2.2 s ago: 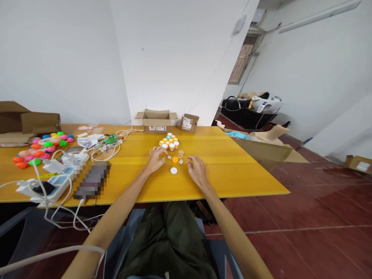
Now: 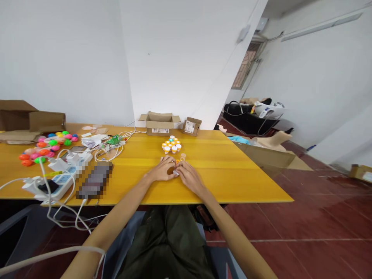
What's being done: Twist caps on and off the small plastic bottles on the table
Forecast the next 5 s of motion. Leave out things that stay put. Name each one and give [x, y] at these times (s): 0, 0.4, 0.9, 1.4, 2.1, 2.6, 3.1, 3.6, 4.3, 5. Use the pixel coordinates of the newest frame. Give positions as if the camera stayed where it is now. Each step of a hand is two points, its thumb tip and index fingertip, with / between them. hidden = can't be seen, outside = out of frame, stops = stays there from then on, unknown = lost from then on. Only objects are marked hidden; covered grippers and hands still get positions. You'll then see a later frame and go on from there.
orange round plastic piece: [178, 161] [178, 161] [178, 161] [178, 161] [178, 161] [178, 161] [178, 162] [183, 163] [178, 168] [177, 169]
right hand: [177, 171]/[174, 174] [179, 174]/[173, 174] [183, 176]/[173, 173] [179, 172]/[174, 172] [177, 171]/[175, 174] [181, 166]/[177, 167] [178, 165]/[177, 167] [185, 163]/[185, 167] [178, 169]/[177, 171] [176, 172]/[172, 169]

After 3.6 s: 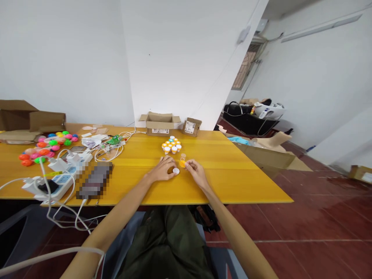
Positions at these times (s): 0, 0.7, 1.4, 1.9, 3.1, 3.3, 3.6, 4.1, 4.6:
orange round plastic piece: [183, 164] [178, 168] stops
right hand: [185, 163]/[185, 167] [178, 170]/[177, 172] [176, 173]/[172, 169] [175, 173]/[172, 169] [175, 171]/[174, 170] stops

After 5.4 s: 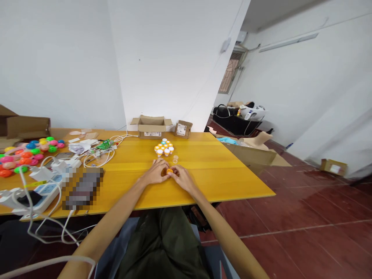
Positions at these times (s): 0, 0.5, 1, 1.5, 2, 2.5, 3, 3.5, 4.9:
small white plastic insert: hidden hidden hidden hidden [176, 167] [178, 165] [172, 161] stops
small clear plastic piece: hidden hidden [160, 158] [159, 159] [158, 166] [158, 165] [160, 161] [163, 161] [165, 161]
left hand: [170, 175]/[168, 174] [170, 175]/[168, 174] [158, 168]/[163, 163] [157, 166]/[162, 162] [156, 163]/[159, 163] [159, 166]/[160, 168] [165, 162]/[165, 162] [165, 161]/[164, 160] [170, 162]/[167, 160]
right hand: [168, 173]/[168, 173] [168, 173]/[169, 172] [169, 172]/[169, 172] [169, 173]/[167, 168] [176, 168]/[172, 165] [177, 165]/[177, 167] [171, 160]/[172, 161] stops

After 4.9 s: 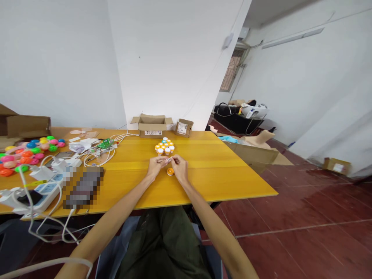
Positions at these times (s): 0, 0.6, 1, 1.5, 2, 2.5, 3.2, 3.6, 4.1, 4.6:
left hand: [171, 161]/[168, 159] [169, 160]/[167, 158] [169, 160]/[168, 157] [169, 161]/[168, 158] [170, 160]/[170, 153] [170, 160]/[170, 152] [165, 160]/[167, 152] [163, 164]/[166, 163] [164, 163]/[165, 166] [167, 164]/[167, 165]

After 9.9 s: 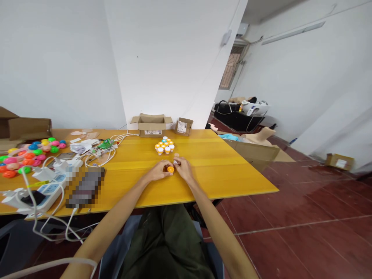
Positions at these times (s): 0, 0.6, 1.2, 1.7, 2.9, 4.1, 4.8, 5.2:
white round cap: [170, 172] [168, 161] [170, 161] stops
orange round plastic piece: [170, 169] [167, 158] stops
left hand: [172, 175]/[172, 171] [170, 163]/[168, 157] [170, 164]/[170, 156] [169, 164]/[170, 157] stops

